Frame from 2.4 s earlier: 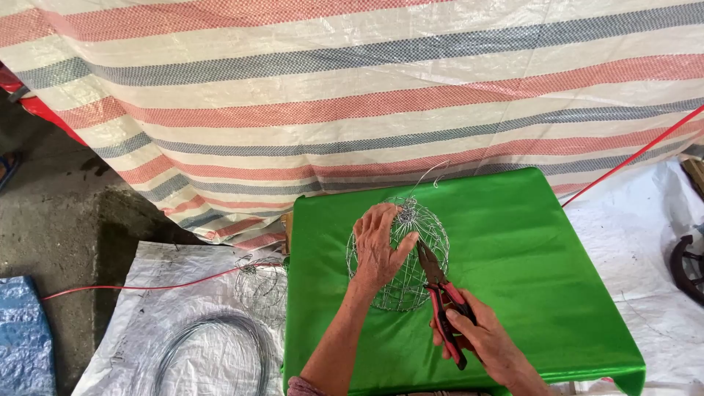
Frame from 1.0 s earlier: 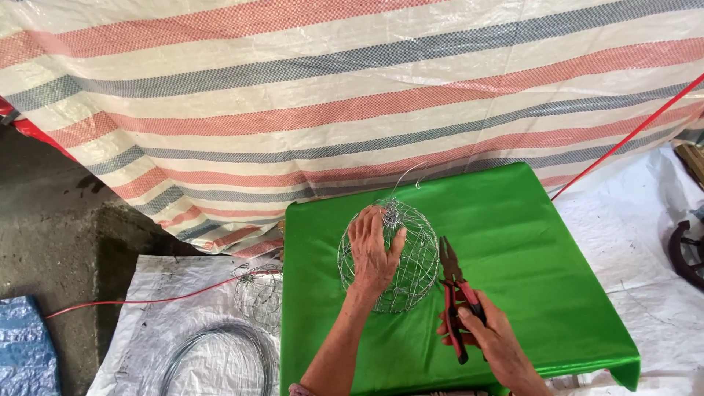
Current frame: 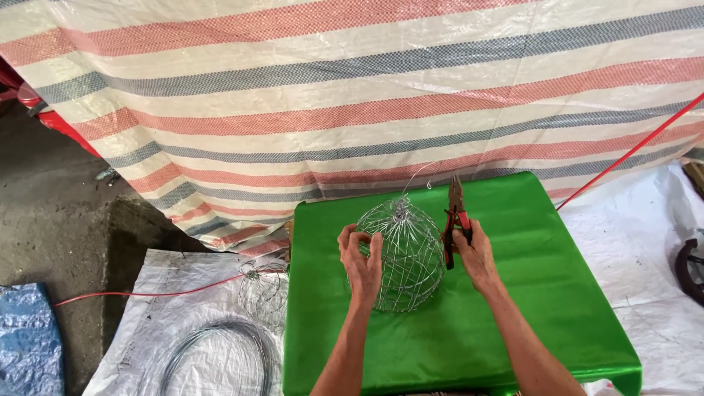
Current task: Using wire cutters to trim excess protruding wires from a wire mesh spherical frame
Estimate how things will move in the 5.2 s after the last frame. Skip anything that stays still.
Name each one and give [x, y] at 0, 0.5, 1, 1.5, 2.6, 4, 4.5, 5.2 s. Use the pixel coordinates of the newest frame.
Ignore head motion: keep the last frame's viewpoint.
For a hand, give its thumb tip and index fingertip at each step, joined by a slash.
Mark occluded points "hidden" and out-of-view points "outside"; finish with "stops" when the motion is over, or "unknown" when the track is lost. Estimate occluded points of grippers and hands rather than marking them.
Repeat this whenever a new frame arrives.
red and black wire cutters: [456, 218] [481, 245] [456, 305] [444, 298] [436, 293] [448, 286] [452, 283] [455, 276]
left hand: [376, 234]/[371, 241] [356, 202]/[360, 211] [378, 194]/[372, 212] [384, 221]/[374, 201] [399, 227]/[385, 210] stops
right hand: [453, 232]/[454, 223] [482, 265]/[475, 253] [468, 321]/[450, 302] [452, 313]/[436, 299] [446, 309]/[433, 295] [458, 293]/[448, 296] [466, 287]/[448, 284] [468, 278]/[448, 282]

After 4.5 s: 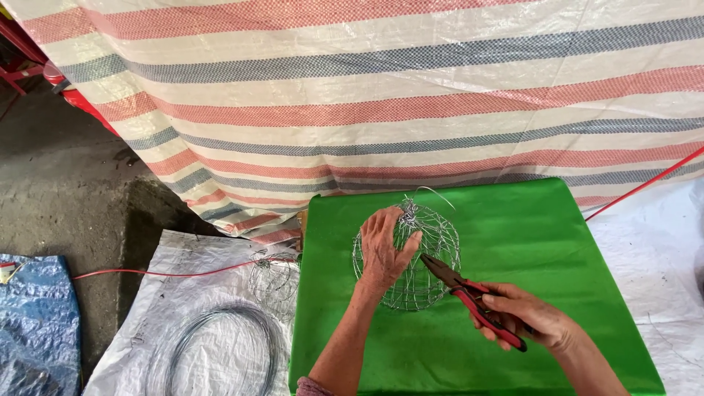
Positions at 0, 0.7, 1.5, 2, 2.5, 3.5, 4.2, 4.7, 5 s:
red and black wire cutters: [469, 295] [471, 286] [474, 289] [464, 293] [475, 301] [459, 291] [463, 289] [470, 295] [486, 294]
right hand: [483, 300]/[464, 295] [485, 289]/[463, 291] [488, 288]/[471, 296] [481, 305]/[462, 293] [481, 323]/[477, 323] [463, 310]/[457, 300] [467, 307]/[463, 303] [473, 308]/[463, 301] [489, 310]/[481, 302]

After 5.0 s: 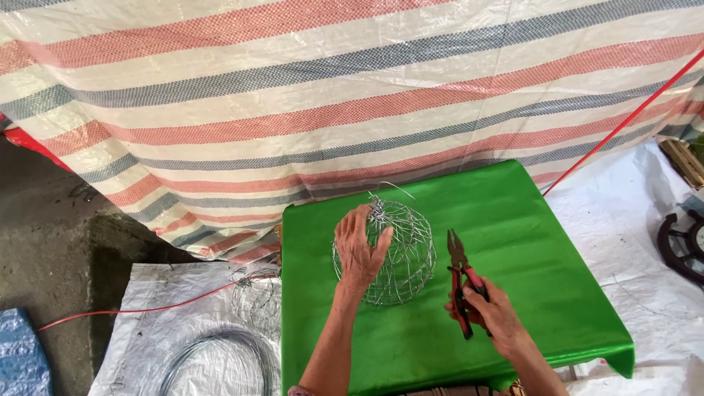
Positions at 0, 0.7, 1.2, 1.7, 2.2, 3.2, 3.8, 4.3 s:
red and black wire cutters: [462, 276] [453, 293] [441, 289] [444, 289] [445, 288] [447, 286] [460, 297] [451, 308]
left hand: [387, 228]/[372, 209] [396, 248]/[355, 222] [395, 247]/[357, 223] [396, 246]/[360, 222] [397, 245]/[361, 220] [397, 244]/[362, 222] [394, 245]/[357, 222] [394, 245]/[356, 222]
right hand: [466, 290]/[458, 285] [458, 310]/[446, 305] [446, 307]/[438, 296] [446, 306]/[444, 299] [448, 306]/[446, 299] [453, 305]/[450, 297] [464, 311]/[455, 303] [458, 326]/[447, 317]

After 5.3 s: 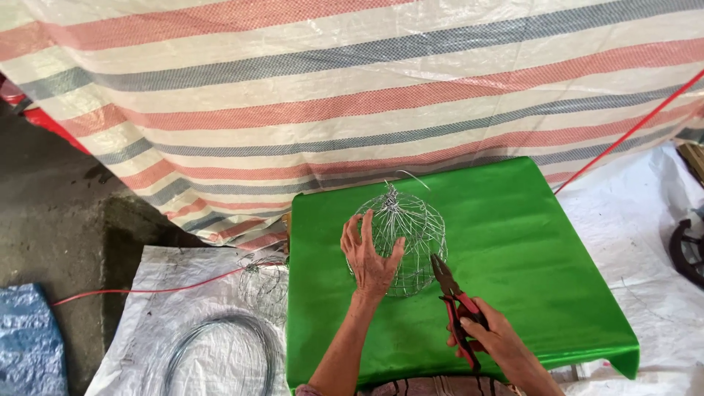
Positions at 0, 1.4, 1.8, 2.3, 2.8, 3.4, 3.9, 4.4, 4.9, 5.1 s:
red and black wire cutters: [455, 301] [467, 294] [466, 280] [466, 268] [471, 263] [470, 264] [480, 259] [487, 244] [478, 252] [475, 259]
left hand: [400, 238]/[369, 212] [418, 214]/[384, 190] [412, 210]/[384, 192] [412, 210]/[387, 193] [411, 210]/[387, 194] [411, 210]/[387, 192] [410, 210]/[388, 193] stops
right hand: [464, 319]/[452, 313] [473, 310]/[463, 300] [473, 296]/[462, 289] [472, 280]/[463, 267] [475, 276]/[473, 276] [476, 276]/[469, 273] [490, 269]/[478, 265] [495, 248]/[487, 236] [488, 265]/[478, 256] [482, 271]/[473, 264]

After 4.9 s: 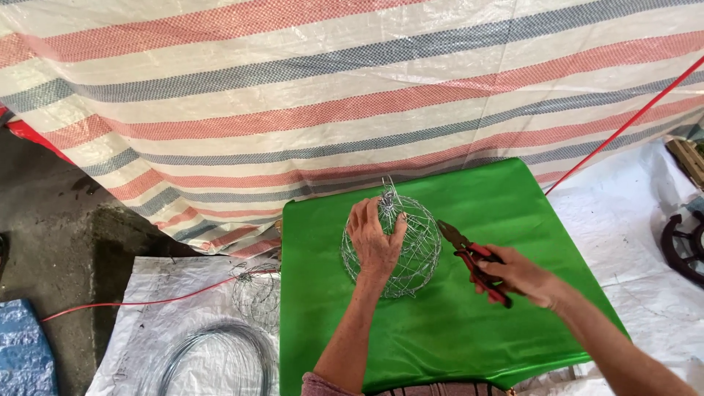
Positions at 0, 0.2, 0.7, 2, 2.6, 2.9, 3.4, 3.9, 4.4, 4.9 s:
red and black wire cutters: [471, 256] [468, 263] [474, 251] [471, 260] [484, 254] [473, 260] [468, 257] [471, 264] [472, 276] [470, 276]
left hand: [401, 216]/[380, 200] [403, 219]/[384, 201] [404, 218]/[381, 202] [404, 219]/[382, 202] [405, 220]/[383, 203] [407, 220]/[382, 202] [408, 221]/[383, 203] [405, 222]/[381, 202] [400, 237]/[368, 222] [384, 233]/[365, 213]
right hand: [481, 269]/[471, 260] [475, 275]/[467, 268] [482, 257]/[474, 258] [483, 269]/[471, 259] [496, 262]/[482, 259] [482, 271]/[477, 273] [475, 267]/[471, 268] [478, 275]/[470, 266] [477, 283]/[464, 268] [474, 283]/[462, 268]

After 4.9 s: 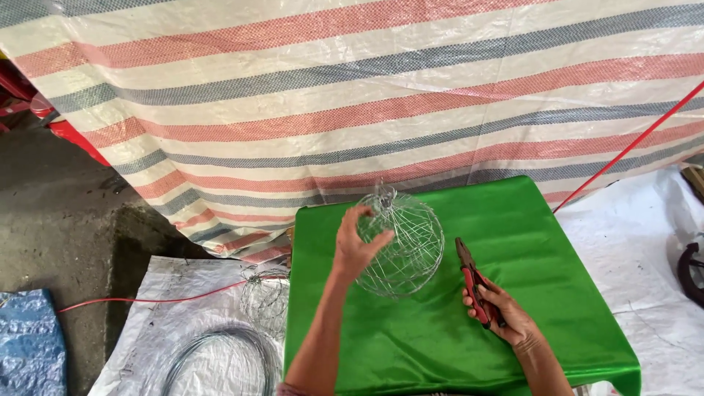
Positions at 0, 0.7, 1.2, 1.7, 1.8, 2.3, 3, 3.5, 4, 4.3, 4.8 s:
round wire mesh frame: [397, 244] [391, 256] stops
red and black wire cutters: [474, 284] [473, 282] [469, 282] [459, 303] [456, 306] [448, 299] [458, 294] [459, 289] stops
left hand: [390, 233]/[373, 214] [380, 233]/[384, 211] [410, 229]/[363, 199] [410, 227]/[379, 210] stops
right hand: [478, 290]/[466, 276] [477, 289]/[466, 275] [472, 293]/[463, 277] [468, 323]/[456, 309] [464, 324]/[453, 311] [453, 314]/[445, 306] [466, 308]/[456, 297] [460, 306]/[458, 301] [463, 303]/[455, 297] [464, 302]/[453, 290] [462, 299]/[459, 298]

